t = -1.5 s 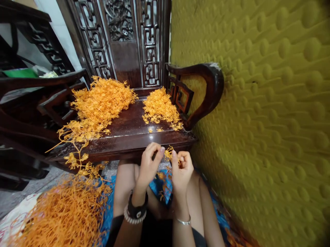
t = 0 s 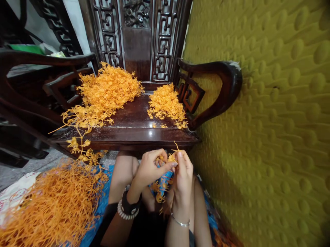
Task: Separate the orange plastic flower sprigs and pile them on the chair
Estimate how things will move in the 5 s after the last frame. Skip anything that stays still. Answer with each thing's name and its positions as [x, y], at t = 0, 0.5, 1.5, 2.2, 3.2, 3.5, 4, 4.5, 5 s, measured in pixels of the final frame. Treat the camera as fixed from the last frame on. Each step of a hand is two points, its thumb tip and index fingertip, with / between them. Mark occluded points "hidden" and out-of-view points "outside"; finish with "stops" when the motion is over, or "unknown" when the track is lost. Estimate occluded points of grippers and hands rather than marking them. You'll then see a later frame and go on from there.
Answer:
orange plastic flower sprig: [170, 165] [173, 166] [176, 170] [168, 169] [169, 171] [176, 166] [187, 175] [171, 146] [164, 152]
handful of orange flower heads: hidden hidden [158, 158] [160, 161] [153, 163] [153, 164] [153, 166] [153, 168] [144, 162]
left hand: [174, 162]/[165, 164] [174, 157]/[167, 166] [162, 152]/[158, 154] [171, 156]/[164, 164] [162, 151]/[158, 154] [175, 168]/[170, 173] [177, 172]/[178, 174] [164, 156]/[168, 155] [152, 147]/[155, 141]
right hand: [179, 151]/[177, 162] [178, 153]/[179, 167] [187, 151]/[181, 166] [170, 152]/[168, 164] [204, 154]/[194, 164] [213, 158]/[197, 169] [209, 220]/[194, 226] [183, 158]/[176, 155] [168, 164]/[167, 168]

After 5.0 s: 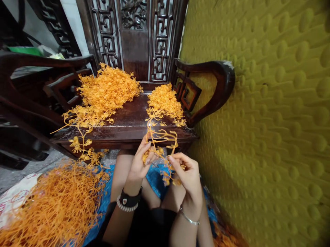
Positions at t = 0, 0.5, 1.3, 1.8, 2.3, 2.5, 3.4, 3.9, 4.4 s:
orange plastic flower sprig: [164, 148] [167, 140] [166, 144] [166, 151] [165, 149] [164, 151] [176, 157] [173, 153] [182, 159]
handful of orange flower heads: [145, 158] [156, 163] [147, 159] [147, 159] [139, 155] [144, 155] [140, 158] [138, 160] [155, 161]
left hand: [153, 143]/[155, 137] [163, 148]/[168, 144] [156, 148]/[159, 152] [155, 145]/[161, 145] [151, 147]/[149, 151] [157, 152]/[156, 157] unknown
right hand: [168, 158]/[167, 163] [169, 152]/[165, 147] [165, 155]/[160, 143] [178, 154]/[165, 154] [156, 161]/[156, 161] [155, 162]/[155, 164] [165, 166]/[166, 180] [166, 152]/[163, 158] [171, 153]/[173, 153]

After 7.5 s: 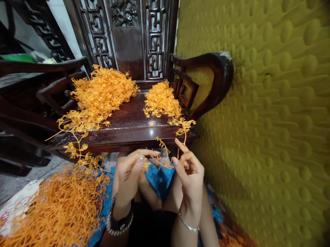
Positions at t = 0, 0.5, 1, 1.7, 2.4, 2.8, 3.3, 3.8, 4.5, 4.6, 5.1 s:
orange plastic flower sprig: [178, 148] [188, 162] [177, 162] [159, 161] [161, 172] [162, 174] [159, 168] [151, 175] [169, 182] [211, 190] [166, 174]
handful of orange flower heads: [144, 166] [150, 163] [142, 164] [146, 162] [147, 184] [129, 165] [139, 161] [137, 177] [122, 161] [114, 157] [134, 165]
left hand: [143, 154]/[152, 153] [162, 157]/[165, 163] [142, 148]/[147, 148] [157, 155]/[157, 163] [160, 162]/[156, 178] [132, 151]/[134, 159] [149, 158]/[146, 165] [148, 158]/[147, 172] [119, 141]/[122, 154] [108, 139]/[112, 151] [141, 147]/[145, 152]
right hand: [172, 158]/[179, 167] [199, 164]/[196, 148] [185, 157]/[182, 172] [159, 158]/[155, 157] unknown

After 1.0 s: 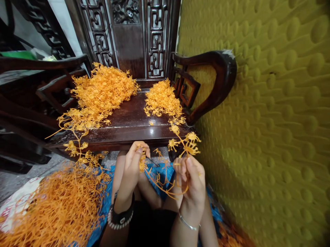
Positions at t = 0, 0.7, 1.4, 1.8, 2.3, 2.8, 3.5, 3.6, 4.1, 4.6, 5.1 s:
orange plastic flower sprig: [178, 161] [159, 160] [161, 172] [163, 173] [159, 167] [151, 174] [170, 182] [212, 190] [166, 173] [157, 183] [155, 172]
handful of orange flower heads: [142, 163] [146, 161] [147, 183] [129, 164] [139, 160] [137, 176] [122, 160] [114, 156] [134, 163] [138, 170] [149, 164]
left hand: [143, 147]/[147, 147] [157, 154]/[158, 162] [160, 161]/[156, 177] [133, 150]/[135, 157] [150, 157]/[146, 165] [148, 157]/[147, 171] [119, 139]/[123, 152] [108, 138]/[112, 150] [141, 146]/[145, 151] [151, 166]/[149, 179] [149, 151]/[149, 172]
right hand: [186, 156]/[182, 172] [160, 157]/[155, 157] unknown

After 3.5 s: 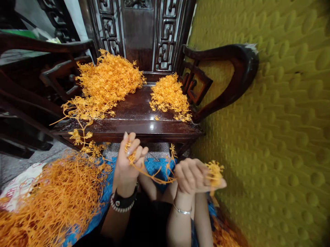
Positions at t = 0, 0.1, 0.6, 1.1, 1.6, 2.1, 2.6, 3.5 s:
orange plastic flower sprig: [178, 177] [221, 188] [173, 168] [165, 178] [163, 166] [167, 159] [166, 154] [192, 146]
handful of orange flower heads: [129, 152] [121, 147] [142, 157] [146, 163] [157, 158] [141, 159] [145, 154] [173, 101]
left hand: [128, 131]/[130, 145] [115, 129]/[119, 141] [149, 140]/[153, 145] [160, 160]/[155, 173] [159, 146]/[157, 166] [137, 139]/[143, 139] [154, 148]/[153, 157] [177, 100]/[176, 101]
right hand: [193, 162]/[190, 173] [204, 162]/[198, 172] [179, 160]/[177, 174] unknown

